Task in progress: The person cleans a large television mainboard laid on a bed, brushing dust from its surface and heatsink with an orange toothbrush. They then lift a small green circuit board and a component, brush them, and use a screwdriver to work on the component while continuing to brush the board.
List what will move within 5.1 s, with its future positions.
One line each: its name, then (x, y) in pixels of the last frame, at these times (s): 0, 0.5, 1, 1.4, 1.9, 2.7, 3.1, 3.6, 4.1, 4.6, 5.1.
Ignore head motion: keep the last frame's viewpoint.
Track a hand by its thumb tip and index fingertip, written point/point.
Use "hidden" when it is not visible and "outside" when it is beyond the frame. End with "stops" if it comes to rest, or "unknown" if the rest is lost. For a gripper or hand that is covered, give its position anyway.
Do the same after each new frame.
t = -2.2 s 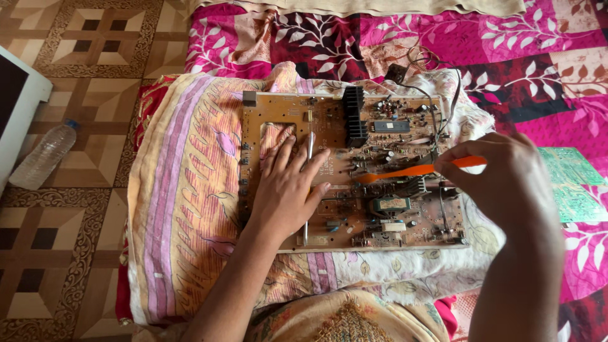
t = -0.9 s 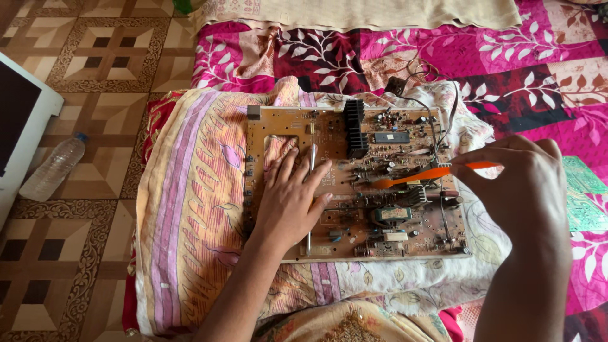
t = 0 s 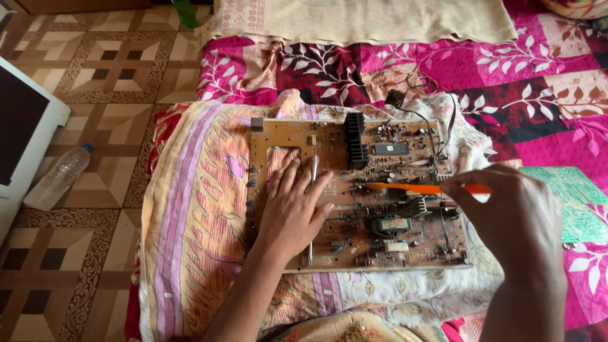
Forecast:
orange toothbrush: (429, 189) (439, 189) (440, 184) (433, 186) (475, 194) (439, 196) (435, 197) (459, 185) (444, 124) (442, 104) (451, 88)
left hand: (330, 205)/(328, 170) (332, 200)/(329, 166) (331, 197)/(329, 164) (333, 196)/(330, 163) (331, 200)/(330, 165) (333, 200)/(330, 166) (332, 200)/(330, 166) (332, 200)/(329, 165) (337, 202)/(338, 175) (315, 192)/(332, 170) (323, 197)/(330, 177)
right hand: (449, 190)/(459, 183) (459, 192)/(466, 181) (458, 183)/(462, 175) (453, 188)/(458, 179) (501, 205)/(508, 195) (461, 202)/(464, 192) (452, 205)/(456, 195) (488, 196)/(488, 184) (436, 160)/(458, 170) (429, 148)/(446, 142) (425, 141)/(450, 124)

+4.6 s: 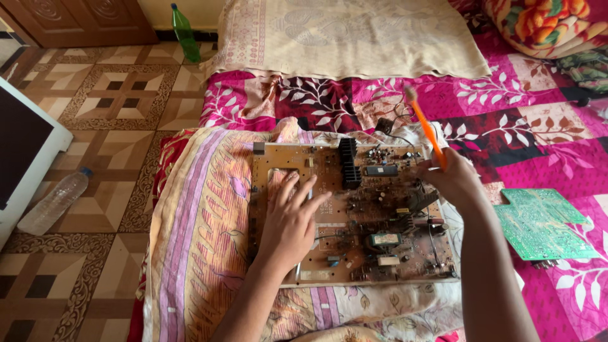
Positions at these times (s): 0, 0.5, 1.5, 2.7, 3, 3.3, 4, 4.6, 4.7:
orange toothbrush: (427, 131) (436, 117) (485, 95) (413, 101) (399, 111) (390, 113) (474, 29) (385, 173) (372, 175)
small green circuit board with round socket and wires: (385, 125) (385, 125) (385, 125) (385, 125) (372, 132) (369, 133) (398, 42) (340, 178) (334, 182)
left hand: (312, 213)/(327, 192) (319, 218)/(326, 198) (321, 219)/(327, 199) (321, 221)/(327, 201) (329, 226)/(333, 204) (334, 231)/(336, 208) (330, 229)/(334, 204) (317, 207)/(317, 178) (324, 207)/(316, 188)
right hand: (418, 172)/(434, 166) (415, 165)/(437, 149) (442, 119)/(454, 120) (395, 103)/(405, 118) (380, 140)/(393, 138) (385, 135)/(393, 139) (431, 70)/(440, 61) (368, 205)/(373, 203) (362, 209)/(372, 208)

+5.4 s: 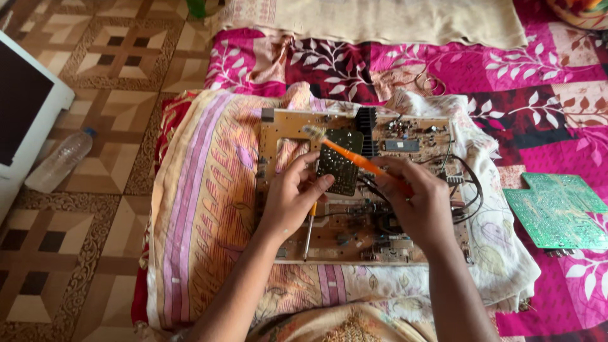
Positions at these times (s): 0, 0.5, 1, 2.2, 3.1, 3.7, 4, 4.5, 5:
orange toothbrush: (365, 164) (375, 170) (387, 179) (384, 169) (377, 194) (396, 188) (392, 198) (413, 193) (384, 198)
left hand: (329, 179)/(320, 156) (336, 180)/(322, 158) (346, 192)/(325, 156) (340, 195)/(322, 160) (342, 195)/(323, 157) (340, 197)/(323, 162) (340, 192)/(327, 159) (330, 182)/(327, 161) (328, 186)/(327, 164)
right hand: (378, 177)/(376, 159) (395, 182)/(392, 169) (411, 191)/(406, 178) (405, 185)/(403, 169) (404, 201)/(396, 189) (420, 199)/(413, 184) (420, 208)/(411, 192) (437, 207)/(428, 190) (409, 205)/(400, 190)

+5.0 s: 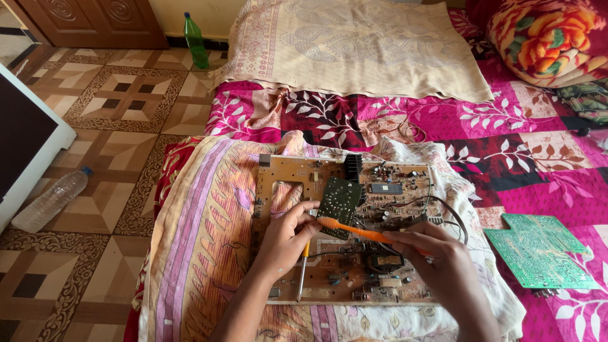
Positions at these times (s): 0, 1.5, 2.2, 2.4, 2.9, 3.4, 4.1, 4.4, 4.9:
orange toothbrush: (374, 237) (383, 220) (337, 246) (349, 243) (346, 244) (368, 233) (362, 229) (374, 224) (370, 217)
small green circuit board with round socket and wires: (338, 206) (328, 205) (301, 205) (302, 206) (301, 204) (299, 203) (303, 206) stops
left hand: (320, 225)/(319, 204) (324, 220)/(316, 194) (316, 227)/(295, 181) (315, 228)/(300, 188) (313, 225)/(296, 188) (313, 221)/(297, 184) (311, 219)/(301, 190) (314, 224)/(310, 226) (315, 229)/(313, 225)
right hand: (398, 244)/(389, 229) (408, 240)/(403, 223) (361, 266)/(354, 242) (374, 257)/(365, 240) (368, 259)/(359, 243) (392, 250)/(384, 232) (384, 245)/(376, 230) (397, 246)/(389, 227) (391, 237)/(381, 219)

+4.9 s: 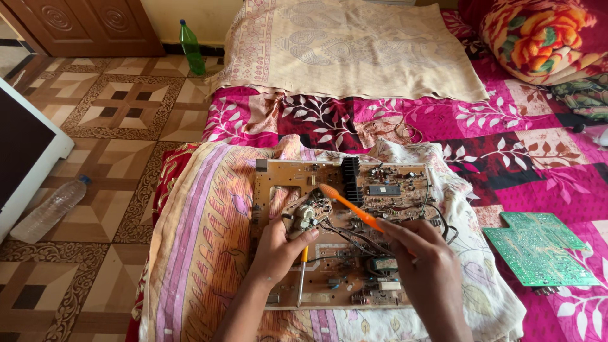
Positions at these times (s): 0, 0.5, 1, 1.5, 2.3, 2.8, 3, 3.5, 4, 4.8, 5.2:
orange toothbrush: (369, 219) (362, 222) (356, 224) (354, 225) (349, 225) (343, 230) (342, 228) (370, 226) (369, 222) (377, 225) (378, 225)
small green circuit board with round socket and wires: (306, 212) (302, 208) (289, 202) (289, 202) (296, 204) (293, 201) (295, 202) (302, 207) (304, 209) (307, 207) (309, 208)
left hand: (314, 233)/(312, 229) (312, 226)/(311, 223) (291, 217)/(294, 216) (290, 220)/(297, 214) (295, 222)/(299, 205) (297, 216)/(300, 207) (294, 218)/(296, 208) (302, 223)/(305, 222) (299, 226)/(302, 200) (298, 221)/(306, 205) (298, 218)/(307, 207)
right hand: (390, 238)/(380, 221) (382, 242)/(374, 222) (373, 245)/(366, 223) (372, 246)/(365, 224) (367, 249)/(359, 224) (362, 254)/(353, 231) (361, 252)/(352, 231) (394, 239)/(383, 226) (402, 236)/(388, 221) (411, 237)/(395, 221) (411, 235)/(397, 220)

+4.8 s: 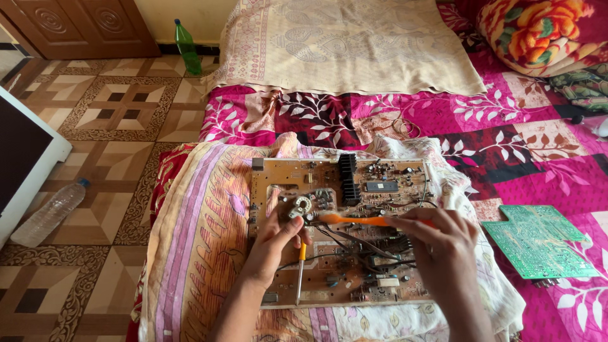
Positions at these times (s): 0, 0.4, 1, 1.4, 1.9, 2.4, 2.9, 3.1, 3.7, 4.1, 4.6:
orange toothbrush: (376, 221) (376, 221) (377, 214) (378, 243) stops
small green circuit board with round socket and wires: (305, 205) (307, 206) (292, 196) (296, 197) (299, 200) (299, 201) (299, 201) (299, 201) (302, 201) (307, 204) (305, 207)
screwdriver with yellow grip: (303, 250) (303, 250) (303, 250) (303, 250) (303, 250) (305, 248) (309, 246) (310, 247) (346, 243) (352, 204) (362, 196)
left hand: (297, 219)/(305, 203) (296, 217)/(306, 205) (281, 209)/(289, 201) (286, 210)/(291, 203) (279, 209)/(290, 208) (279, 207)/(291, 204) (276, 207)/(294, 206) (275, 205)/(294, 206) (284, 211)/(295, 197) (292, 213)/(304, 200) (316, 230)/(295, 191)
right hand: (410, 233)/(393, 217) (410, 231)/(396, 216) (397, 221)/(384, 212) (347, 265)/(334, 262) (311, 291)/(294, 284) (309, 284)/(293, 280) (308, 283)/(288, 277) (306, 285)/(294, 278) (381, 242)/(367, 243) (389, 202)/(380, 203) (391, 194)/(385, 191)

